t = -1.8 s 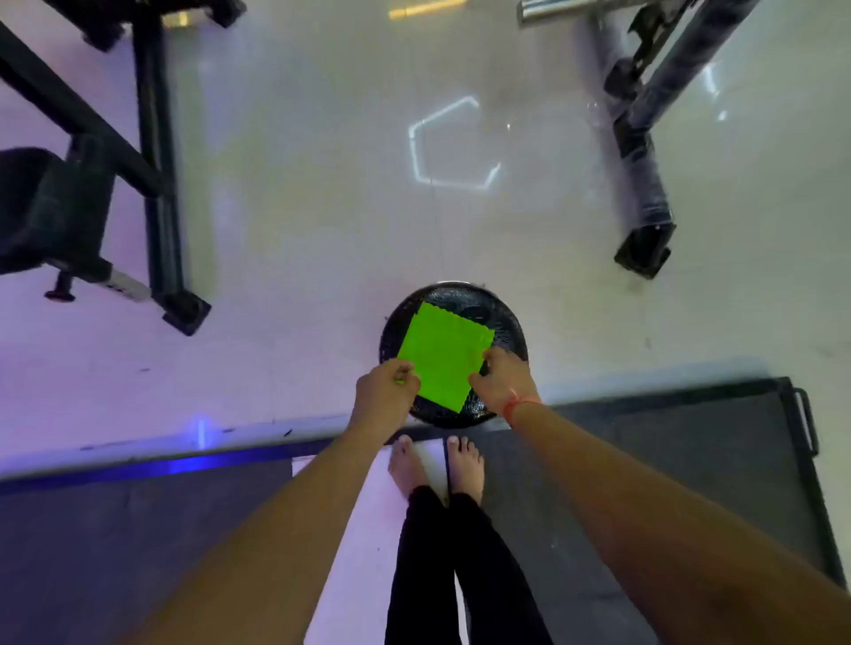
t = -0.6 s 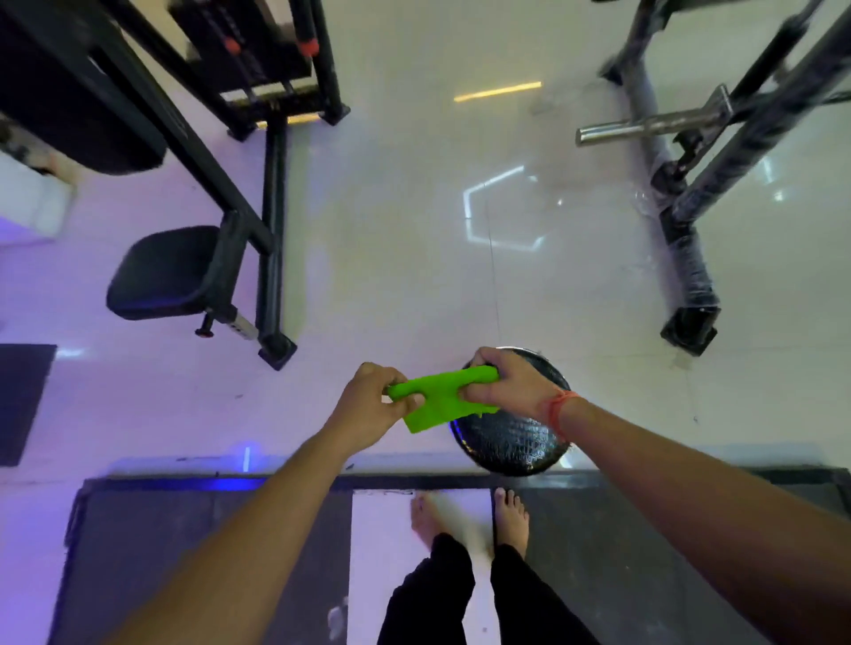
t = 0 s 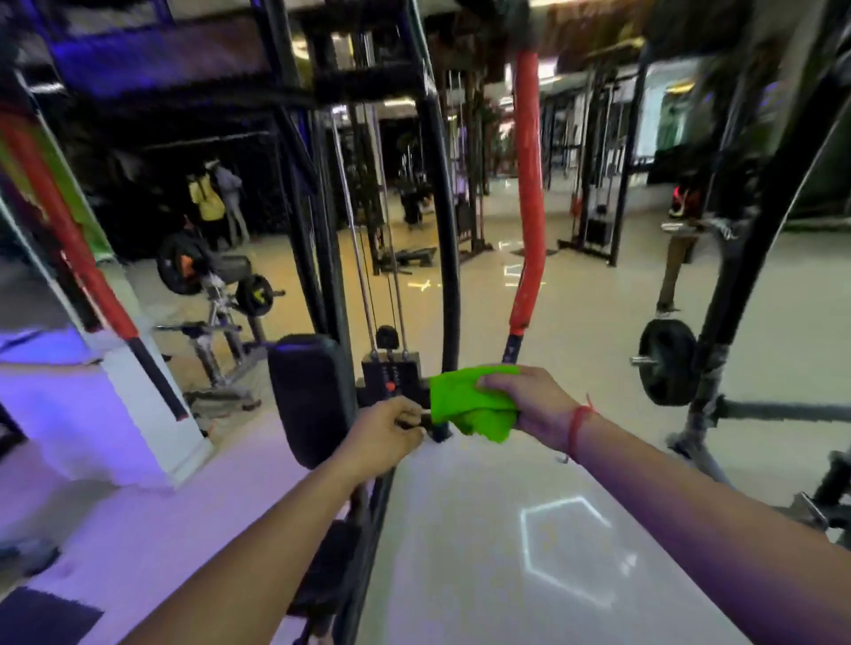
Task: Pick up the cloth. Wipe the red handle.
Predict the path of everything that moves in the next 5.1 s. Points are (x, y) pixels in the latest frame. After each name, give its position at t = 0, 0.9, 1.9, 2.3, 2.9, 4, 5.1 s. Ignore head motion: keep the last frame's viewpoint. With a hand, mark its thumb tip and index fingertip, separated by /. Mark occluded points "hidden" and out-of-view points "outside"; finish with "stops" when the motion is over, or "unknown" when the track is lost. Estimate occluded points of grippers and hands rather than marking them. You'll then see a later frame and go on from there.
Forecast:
green cloth: (473, 399) outside outside outside (535, 21) (529, 78) (524, 106)
left hand: (419, 438)/(422, 420) (420, 13)/outside (438, 8)/outside outside (474, 20)/(497, 18) (484, 68)/(508, 73) (486, 102)/(511, 109)
right hand: (483, 389)/(475, 385) outside (483, 22)/outside (492, 22)/outside (532, 43)/(525, 9) (516, 89)/(527, 58) (512, 112)/(525, 81)

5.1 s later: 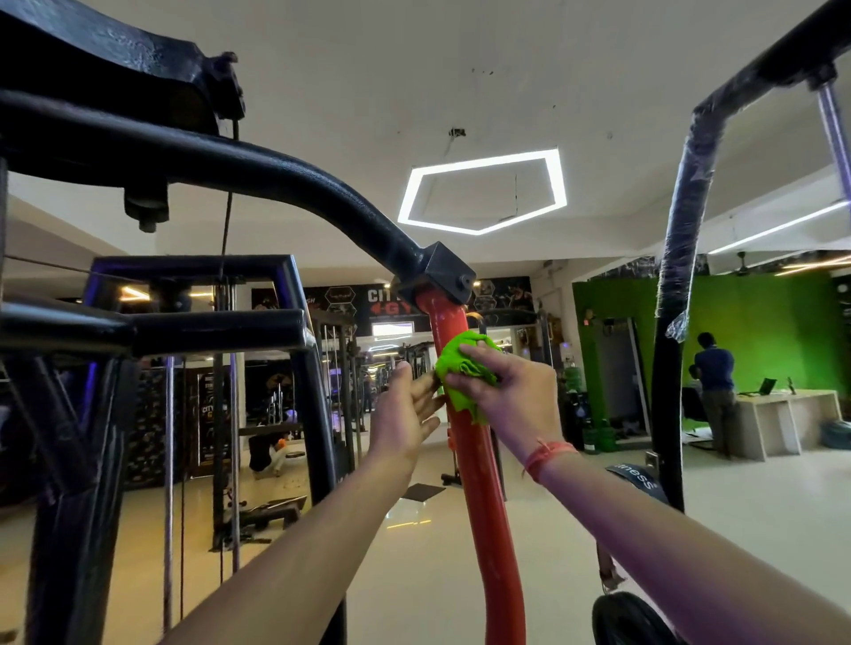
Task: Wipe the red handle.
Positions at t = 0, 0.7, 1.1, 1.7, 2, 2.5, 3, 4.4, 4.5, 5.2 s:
green cloth: (467, 372) (478, 406) (491, 431) (497, 510) (493, 506) (504, 499) (504, 506) outside outside outside
left hand: (406, 366)/(438, 374) (412, 417)/(452, 424) (423, 436)/(456, 439) (421, 491)/(463, 496) (426, 512)/(469, 523) (444, 528)/(483, 543) (431, 538)/(478, 550) outside outside outside
right hand: (449, 380)/(463, 341) (473, 429)/(481, 392) (484, 432)/(500, 405) (499, 539)/(489, 494) (484, 560)/(463, 513) (495, 529)/(494, 470) (493, 525)/(501, 482) outside outside outside

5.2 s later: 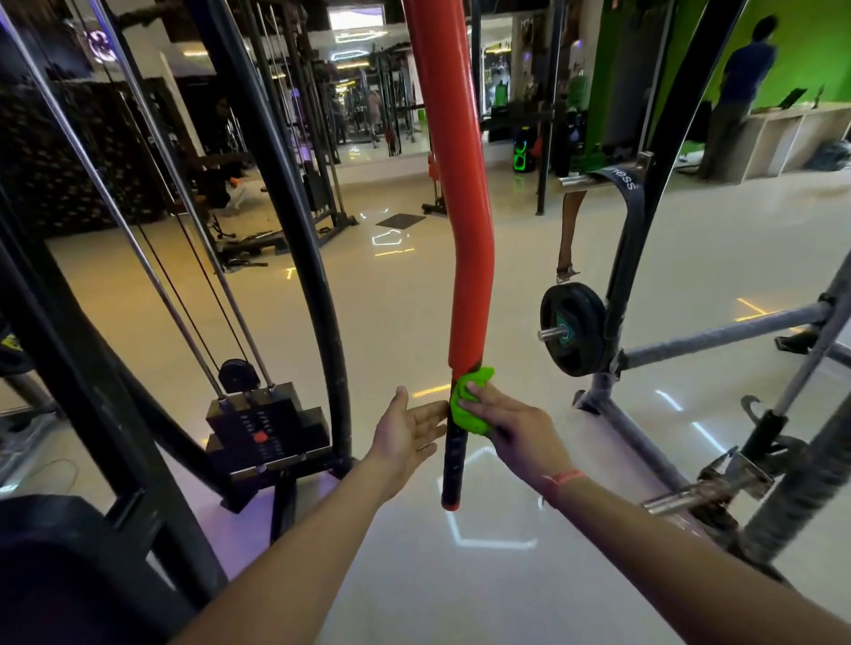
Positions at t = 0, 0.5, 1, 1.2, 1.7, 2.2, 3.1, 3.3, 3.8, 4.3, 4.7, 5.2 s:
green cloth: (469, 400) (461, 424) (448, 453) (447, 464) (459, 432) (451, 464) (447, 516) (466, 498) (444, 522) (450, 533) (448, 529) (427, 546)
left hand: (405, 389)/(450, 408) (392, 405)/(438, 420) (389, 418)/(434, 430) (385, 421)/(428, 430) (402, 420)/(444, 426) (399, 430)/(436, 432) (397, 450)/(434, 456) (399, 461)/(432, 465) (393, 491)/(424, 493) (390, 502)/(421, 507) (396, 502)/(424, 505) (399, 511)/(402, 522)
right hand: (491, 422)/(462, 394) (463, 438)/(467, 405) (443, 460)/(451, 431) (446, 465)/(452, 442) (456, 444)/(458, 419) (448, 469)/(454, 443) (446, 526)/(442, 509) (465, 507)/(472, 484) (439, 514)/(440, 505) (446, 520)/(447, 513) (450, 534)/(445, 520) (428, 536)/(421, 515)

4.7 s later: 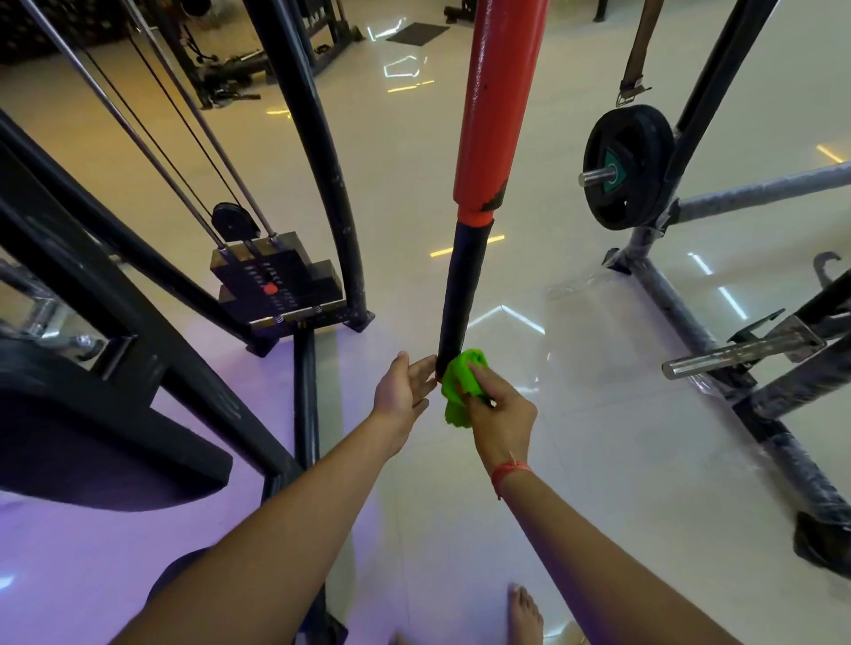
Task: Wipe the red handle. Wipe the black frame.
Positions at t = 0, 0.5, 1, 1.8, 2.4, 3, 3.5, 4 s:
green cloth: (463, 386) (439, 403) outside hidden hidden hidden hidden hidden
left hand: (405, 357)/(437, 360) (406, 367)/(410, 378) outside unknown
right hand: (464, 390)/(459, 376) (439, 393)/(433, 371) outside unknown

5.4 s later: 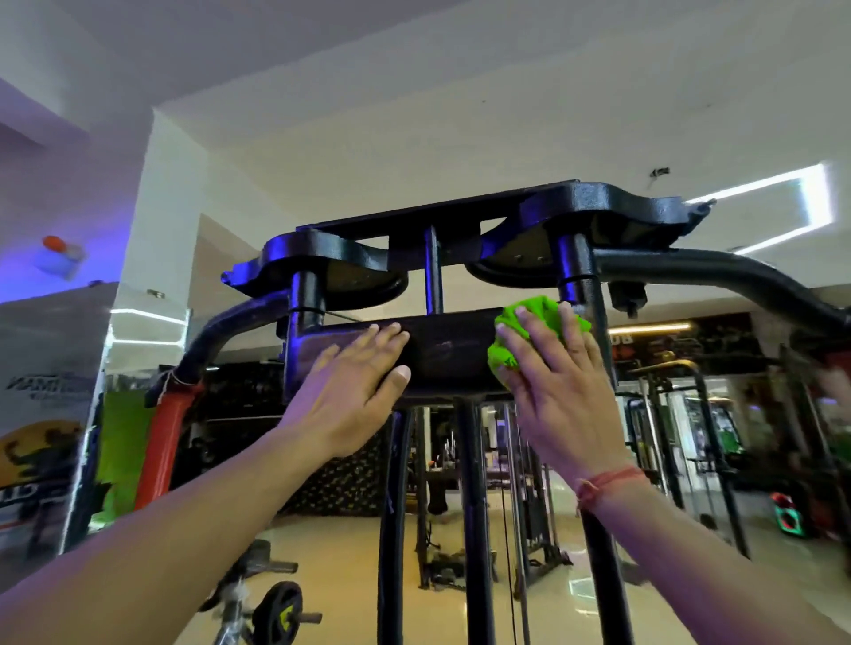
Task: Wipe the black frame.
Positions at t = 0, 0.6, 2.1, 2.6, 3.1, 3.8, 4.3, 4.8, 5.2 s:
green cloth: (532, 338) (427, 341) (299, 359) (305, 340) (320, 335) (289, 296) (259, 306) (248, 310) (212, 325)
left hand: (403, 367)/(406, 329) (324, 371)/(336, 332) (268, 416)/(274, 391) (271, 402)/(280, 382) (262, 385)/(276, 356) (232, 334)/(242, 296) (213, 339)/(219, 302) (185, 356)/(193, 321) (171, 368)/(190, 336)
right hand: (504, 369)/(506, 328) (417, 359)/(426, 318) (306, 387)/(285, 353) (314, 366)/(288, 332) (307, 356)/(315, 317) (281, 322)/(284, 283) (261, 327)/(244, 295) (246, 331)/(240, 300) (207, 347)/(209, 318)

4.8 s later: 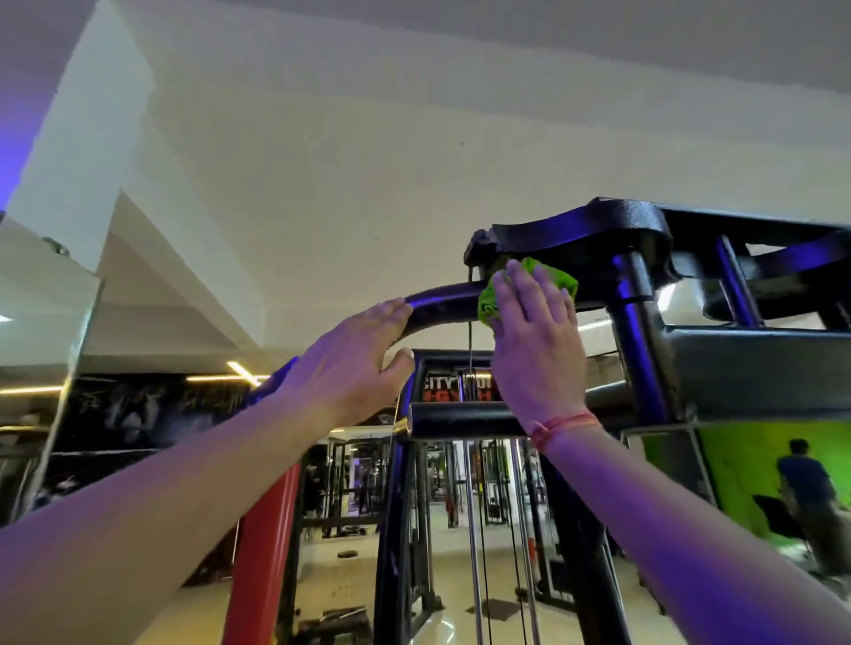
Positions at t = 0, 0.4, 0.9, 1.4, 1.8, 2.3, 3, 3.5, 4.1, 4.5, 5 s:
green cloth: (523, 290) (422, 304) (382, 323) (330, 355) (261, 391) (248, 466) (232, 557) outside outside outside outside
left hand: (408, 345)/(409, 292) (363, 361)/(377, 315) (304, 381)/(319, 338) (263, 424)/(265, 365) (235, 464)/(239, 416) (221, 550)/(232, 506) (162, 638)/(215, 614) outside outside outside outside
right hand: (501, 319)/(505, 274) (403, 335)/(404, 292) (377, 329)/(374, 297) (328, 378)/(319, 348) (255, 409)/(255, 382) (245, 503)/(237, 480) (235, 588)/(218, 566) outside outside outside outside

